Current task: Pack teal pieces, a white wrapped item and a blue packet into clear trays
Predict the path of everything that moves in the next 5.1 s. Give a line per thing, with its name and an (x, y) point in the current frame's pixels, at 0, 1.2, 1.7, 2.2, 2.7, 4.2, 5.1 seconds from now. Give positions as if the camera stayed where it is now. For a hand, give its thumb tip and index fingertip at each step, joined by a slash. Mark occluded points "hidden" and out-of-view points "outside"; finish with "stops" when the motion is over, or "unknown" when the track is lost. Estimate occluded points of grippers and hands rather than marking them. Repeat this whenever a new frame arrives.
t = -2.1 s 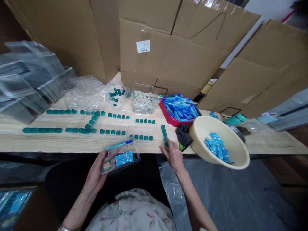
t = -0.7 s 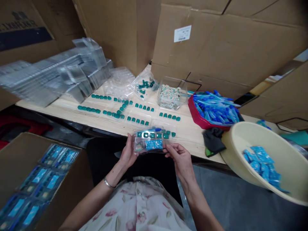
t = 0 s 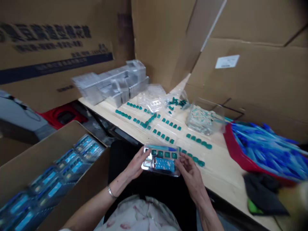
clear tray with blue pen and packet: (161, 160) (91, 124) (93, 120) (117, 119) stops
clear strip of teal pieces: (161, 154) (89, 121) (92, 117) (117, 115) stops
clear strip of teal pieces: (123, 115) (115, 121) (117, 123) (179, 129) stops
clear plastic tray: hidden hidden hidden hidden (156, 99) (191, 139) (207, 148)
left hand: (150, 150)/(153, 147) (84, 123)/(85, 125) (87, 120)/(88, 122) (108, 116)/(110, 118) (107, 121)/(101, 118) (184, 127)/(185, 129) (196, 132)/(198, 134)
right hand: (176, 160)/(178, 153) (122, 132)/(117, 128) (122, 133)/(119, 130) (177, 141)/(179, 136) (152, 111)/(152, 111) (223, 117)/(217, 114) (201, 114)/(200, 113)

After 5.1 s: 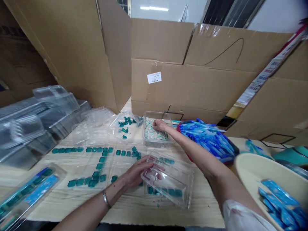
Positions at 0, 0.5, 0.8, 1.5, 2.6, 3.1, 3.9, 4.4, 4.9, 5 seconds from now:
right hand: (155, 128)/(154, 127) (149, 126)/(149, 125) (149, 126)/(148, 125) (150, 127)/(149, 127) (151, 132)/(150, 132) (151, 128)/(150, 127) (153, 129)/(151, 129) (153, 132)/(152, 130) (152, 132)/(149, 131) (152, 132)/(149, 132)

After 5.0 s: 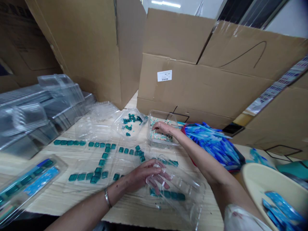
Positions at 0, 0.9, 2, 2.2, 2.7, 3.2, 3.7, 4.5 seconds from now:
clear plastic tray: (176, 191) (175, 192) (175, 194) (175, 194) (176, 193) (176, 194) (176, 193) (167, 174)
small white wrapped item: hidden hidden hidden hidden hidden hidden (154, 131) (171, 131)
left hand: (160, 169)/(165, 169) (161, 170)/(166, 169) (160, 170)/(164, 169) (160, 170)/(164, 169) (161, 171)/(164, 170) (161, 171)/(164, 170) (160, 170)/(164, 169) (154, 155)/(159, 157)

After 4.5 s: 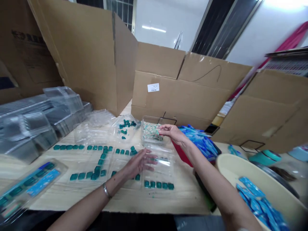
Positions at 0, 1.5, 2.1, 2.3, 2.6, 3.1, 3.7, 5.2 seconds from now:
clear plastic tray: (158, 164) (164, 184) (158, 188) (160, 187) (159, 186) (160, 182) (162, 188) (138, 197)
small white wrapped item: (159, 130) (152, 187) (141, 193) (145, 193) (144, 192) (145, 186) (148, 192) (119, 217)
blue pen: hidden hidden hidden hidden (193, 144) (189, 139) (170, 175) (133, 179)
left hand: (147, 150)/(151, 152) (153, 171)/(158, 172) (143, 179)/(146, 176) (146, 178)/(149, 176) (146, 178)/(148, 176) (145, 172)/(149, 173) (152, 177)/(154, 175) (114, 199)/(121, 190)
right hand: (159, 133)/(158, 129) (161, 166)/(162, 165) (184, 147)/(185, 147) (188, 148)/(187, 148) (191, 146)/(188, 145) (186, 140)/(184, 140) (189, 183)/(184, 171) (162, 193)/(159, 189)

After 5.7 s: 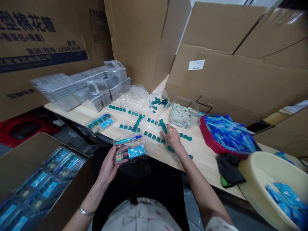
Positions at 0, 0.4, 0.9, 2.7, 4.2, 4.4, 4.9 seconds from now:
clear strip of teal pieces: (164, 128) (164, 129) (161, 124) (146, 147) (103, 118) (98, 121) (98, 121)
clear plastic tray: (130, 151) (138, 154) (141, 153) (147, 153) (105, 122) (100, 124) (100, 124)
small white wrapped item: (119, 157) (128, 159) (133, 160) (134, 162) hidden hidden hidden
blue pen: (128, 139) (137, 143) (139, 143) (143, 143) (102, 115) (98, 117) (98, 117)
blue patterned packet: (136, 151) (144, 154) (147, 154) (151, 156) (107, 122) stops
clear plastic tray: hidden hidden hidden hidden (132, 99) (135, 100) (135, 106)
left hand: (118, 148)/(122, 145) (127, 150)/(130, 148) (131, 151)/(134, 150) (132, 152)/(135, 150) (98, 120)/(96, 126) (120, 115)/(117, 120) (121, 111)/(124, 110)

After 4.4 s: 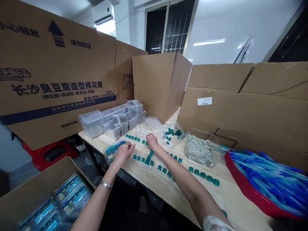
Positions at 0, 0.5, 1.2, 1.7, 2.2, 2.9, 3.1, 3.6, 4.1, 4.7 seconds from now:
clear plastic tray: (149, 130) (150, 137) (202, 174) (201, 164) (203, 168) stops
left hand: (135, 145)/(132, 149) (138, 142)/(140, 140) (191, 156)/(192, 158) (189, 155)/(190, 157) (190, 157)/(192, 159) stops
right hand: (149, 139)/(147, 139) (155, 147)/(152, 147) (223, 149)/(218, 146) (207, 141)/(206, 142) (207, 143)/(205, 142) (206, 143)/(205, 143) (204, 144)/(203, 144) (202, 145)/(201, 143) (196, 137)/(197, 137) (196, 138)/(194, 136)

